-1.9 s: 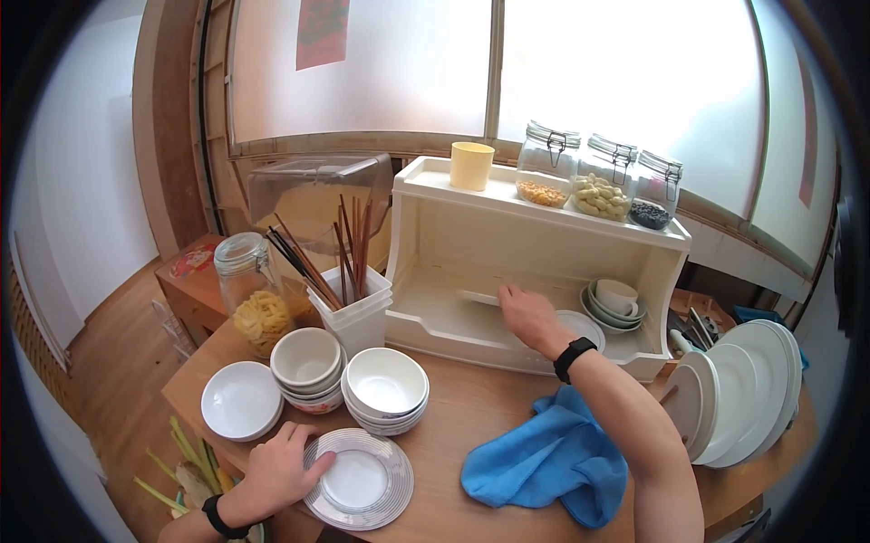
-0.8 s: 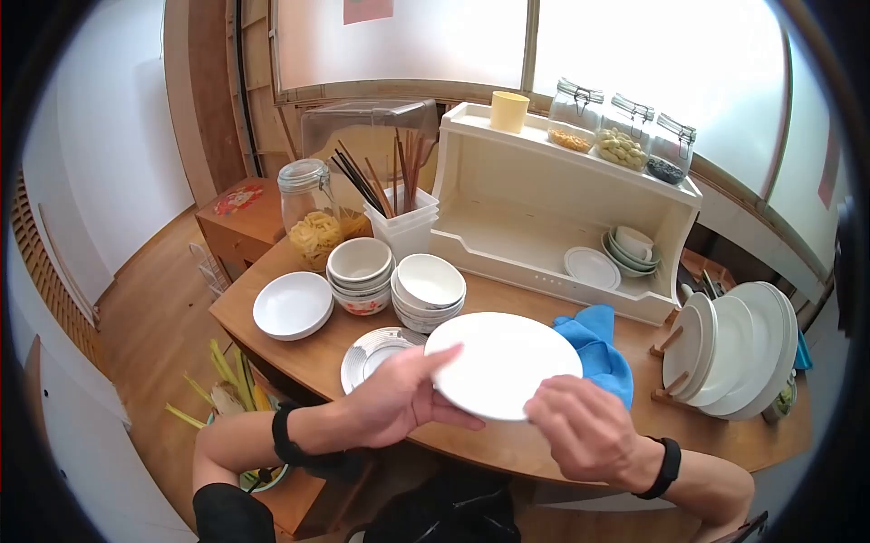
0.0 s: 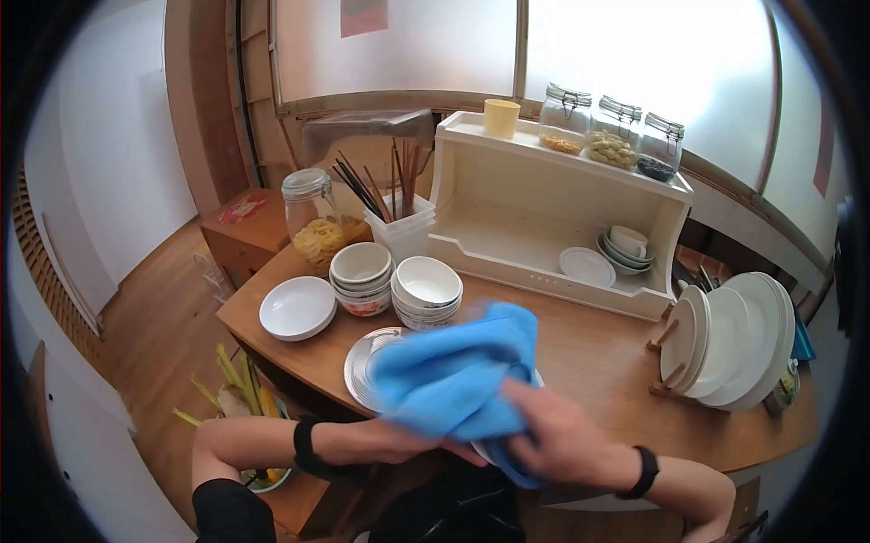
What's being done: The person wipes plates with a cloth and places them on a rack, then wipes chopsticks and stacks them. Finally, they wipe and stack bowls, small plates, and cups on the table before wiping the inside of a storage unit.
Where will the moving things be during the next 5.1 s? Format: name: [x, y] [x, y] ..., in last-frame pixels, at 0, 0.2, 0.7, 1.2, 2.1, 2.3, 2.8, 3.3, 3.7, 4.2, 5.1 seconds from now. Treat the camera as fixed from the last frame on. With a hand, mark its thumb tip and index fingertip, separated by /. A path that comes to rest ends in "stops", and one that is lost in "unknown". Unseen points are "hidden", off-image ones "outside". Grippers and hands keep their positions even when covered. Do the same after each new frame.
plain white plate: [492, 424] [499, 427] [521, 365] [525, 366] [474, 382] [483, 387] [509, 383] [498, 386] [476, 389] [463, 383] [445, 399]
blue cloth: [462, 380] [473, 382] [574, 361] [568, 398] [586, 400] [582, 383] stops
plate with striped silver rim: [378, 368] [378, 368] [378, 368] [378, 368] [378, 368] [378, 368] [394, 369] [381, 384] [414, 389] [442, 398] [453, 388]
left hand: [480, 420]/[488, 390] [477, 421]/[485, 392] [499, 398]/[501, 378] [500, 381]/[507, 375] [455, 391]/[460, 387] [459, 397]/[468, 395] [366, 379]/[332, 381] [344, 373]/[338, 373] [367, 379]/[366, 382] [406, 383]/[400, 386] [276, 319]/[292, 338]
right hand: [519, 426]/[515, 383] [532, 418]/[522, 376] [562, 390]/[553, 378] [557, 399]/[553, 384] [584, 403]/[609, 378] [551, 394]/[560, 383] [551, 388]/[541, 398] [537, 392]/[528, 399] [499, 394]/[491, 402] [487, 386]/[480, 403] [482, 388]/[479, 409]

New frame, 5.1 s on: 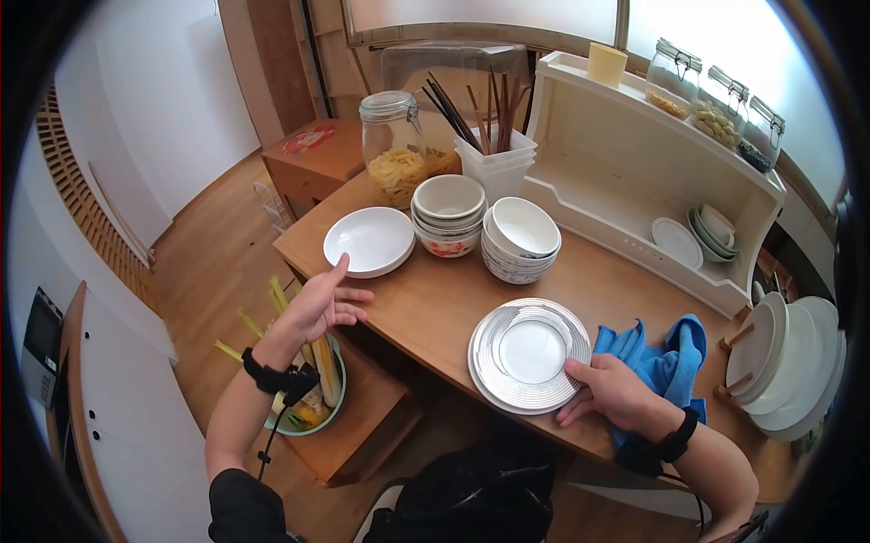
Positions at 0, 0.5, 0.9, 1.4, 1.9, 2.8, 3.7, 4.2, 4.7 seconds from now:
plain white plate: [523, 364] [523, 362] [531, 365] [523, 367] [516, 359] [359, 277] [367, 255] stops
blue cloth: [652, 369] [652, 369] [652, 369] [652, 369] [652, 369] [652, 369] [652, 369] [653, 360] [655, 341]
plate with striped silver rim: [531, 352] [528, 351] [532, 352] [524, 357] [519, 353] [359, 270] hidden hidden hidden
stack of shallow white dishes: [370, 240] [366, 247] [461, 324] [531, 337] [522, 339] [360, 252] [358, 235] stops
left hand: [343, 253]/[358, 275] [342, 270]/[350, 263] [418, 330]/[428, 309] [496, 338]/[494, 319] [484, 341]/[483, 328] [330, 255]/[334, 237] [338, 243]/[339, 220] [511, 242]/[518, 213] [659, 228]/[647, 224]
right hand: [567, 359]/[557, 381] [562, 366]/[564, 359] [572, 347]/[564, 362] [574, 347]/[571, 357] [550, 373]/[564, 352] [368, 270]/[383, 282] [594, 363]/[592, 331] [661, 428]/[670, 393] [661, 370]/[677, 343]

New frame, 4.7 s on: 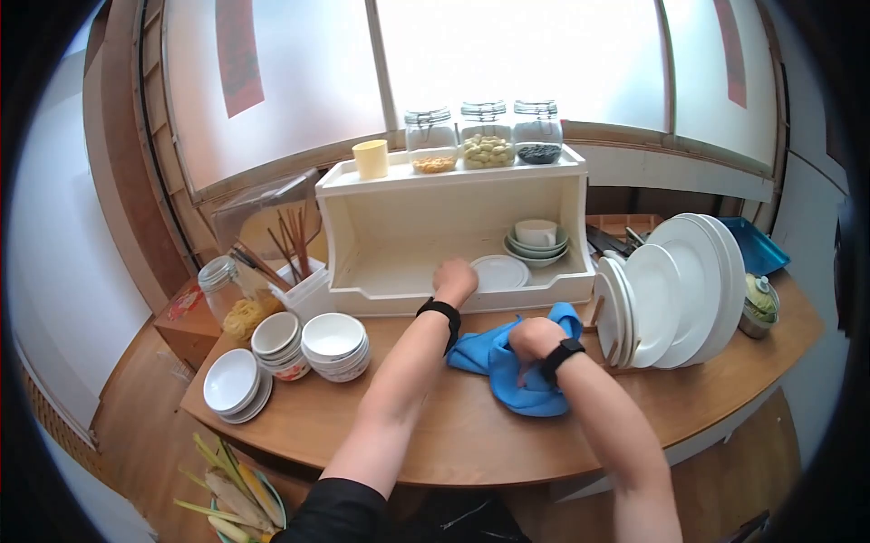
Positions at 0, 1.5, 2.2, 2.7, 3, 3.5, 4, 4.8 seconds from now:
blue cloth: [517, 362] [512, 359] [440, 398] [436, 413] [450, 415] [425, 409] [454, 422] [487, 399]
small white plate with thin rim line: [498, 273] [450, 413] [447, 442] [446, 412] [445, 395] [432, 397] [404, 430] [319, 417]
left hand: [470, 272]/[461, 273] [420, 418]/[413, 419] [411, 449]/[415, 410] [423, 441]/[422, 394] [421, 436]/[427, 403] [411, 434]/[420, 411] [377, 438]/[389, 438] [298, 425]/[303, 434]
right hand: [520, 387]/[528, 356] [503, 401]/[505, 387] [465, 428]/[480, 385] [455, 412]/[471, 377] [468, 420]/[467, 399] [478, 379]/[455, 342] [482, 428]/[445, 411] [512, 410]/[486, 383]

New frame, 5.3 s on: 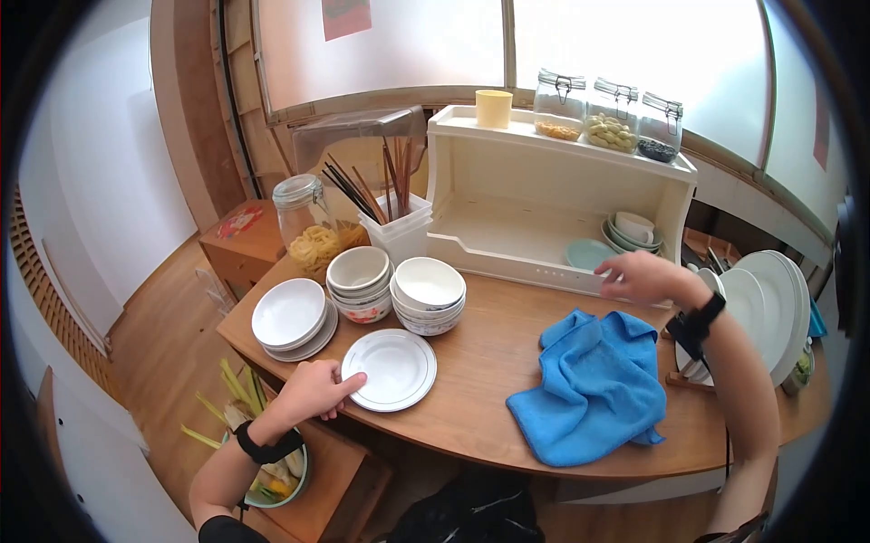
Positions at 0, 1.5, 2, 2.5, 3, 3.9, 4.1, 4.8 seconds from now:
blue cloth: [593, 386] [593, 386] [593, 386] [593, 386] [593, 386] [593, 386] [593, 386] [520, 402]
light teal saucer: [591, 255] [565, 235] [566, 222] [514, 287] [527, 307] [492, 369] [478, 370] [512, 402]
stack of white patterned bowls: [428, 295] [428, 295] [428, 295] [429, 287] [437, 268] stops
left hand: [364, 379]/[340, 388] [530, 455]/[523, 387] [500, 393]/[481, 374] [464, 346]/[452, 339] [460, 326]/[449, 317] [444, 371]/[464, 359] [446, 378]/[453, 357] [513, 443]/[527, 393]
right hand: [607, 300]/[595, 272] [563, 249]/[568, 253] [583, 235]/[573, 233] [545, 315]/[531, 306] [558, 336]/[541, 326] [527, 435]/[519, 419] [554, 437]/[548, 412] [518, 462]/[513, 430]

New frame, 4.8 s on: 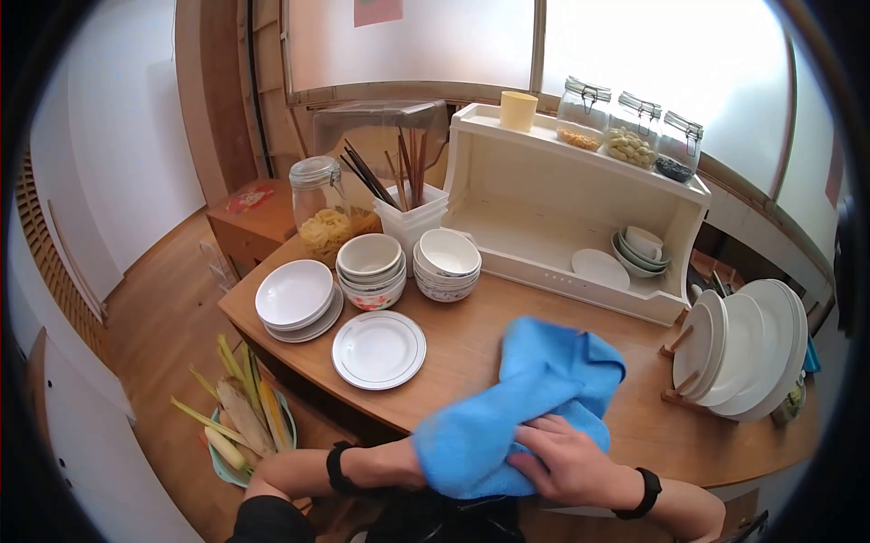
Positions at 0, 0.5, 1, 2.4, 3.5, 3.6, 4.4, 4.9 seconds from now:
blue cloth: [527, 400] [546, 379] [576, 356] [601, 347] stops
small white plate with thin rim line: [378, 349] [378, 349] [378, 349] [378, 349] [378, 349] [378, 349] [399, 353] [456, 361]
light teal saucer: [515, 403] [536, 427] [548, 404] hidden [479, 376] stops
left hand: [511, 443]/[529, 394] [517, 417]/[504, 361] [509, 395]/[516, 378] [547, 398]/[551, 368] [436, 375]/[437, 373] [399, 362]/[390, 367] [358, 358]/[360, 367] [422, 360]/[418, 370]
right hand: [514, 463]/[513, 430] [570, 407]/[576, 368] [606, 393]/[631, 353] [565, 421]/[565, 397] [525, 409]/[516, 382] [526, 403]/[518, 377] [513, 399]/[508, 374] [523, 409]/[515, 390]

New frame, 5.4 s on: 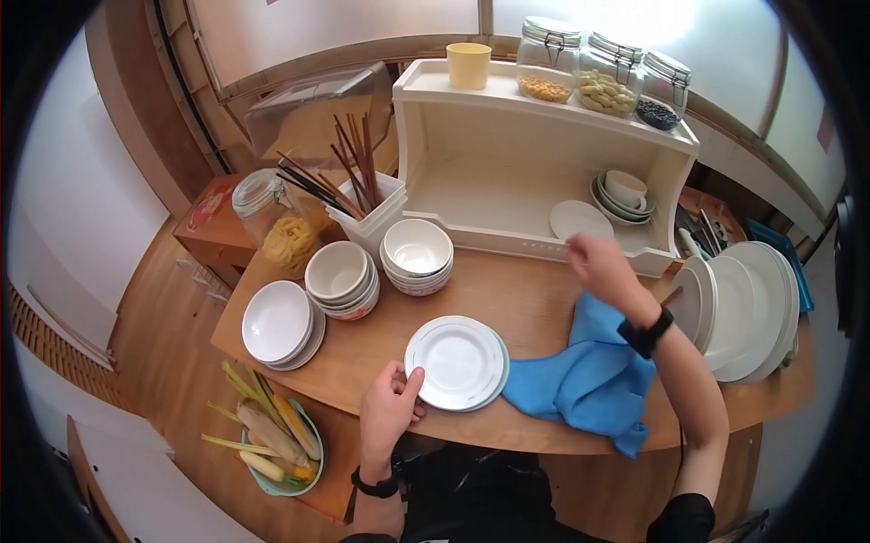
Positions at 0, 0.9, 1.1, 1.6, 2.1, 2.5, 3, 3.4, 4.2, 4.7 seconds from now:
blue cloth: [589, 376] [589, 376] [589, 376] [589, 376] [589, 376] [600, 365] [586, 357] [590, 356] [653, 360] [581, 374]
small white plate with thin rim line: [454, 362] [444, 362] [414, 365] [386, 361] stops
light teal saucer: [470, 367] [457, 367] [429, 371] [402, 367] stops
white saucer with center ring: [580, 223] [580, 223] [569, 218] [561, 196] [527, 360] [501, 357] [535, 370] [546, 370] [594, 375] [538, 378]
left hand: [420, 371]/[414, 380] [412, 379]/[409, 370] [382, 380]/[382, 372] [346, 375]/[343, 368] [477, 391]/[479, 349] [482, 387]/[476, 353] [522, 410]/[507, 363] [524, 408]/[513, 361] [514, 386]/[538, 357] [526, 379]/[506, 336]
right hand: [572, 263]/[572, 254] [598, 233]/[600, 234] [600, 225]/[600, 227] [591, 214]/[591, 213] [583, 358]/[586, 343] [583, 419]/[600, 392] [556, 414]/[555, 389] [546, 399]/[572, 363] [603, 401]/[627, 387] [550, 437]/[569, 400]

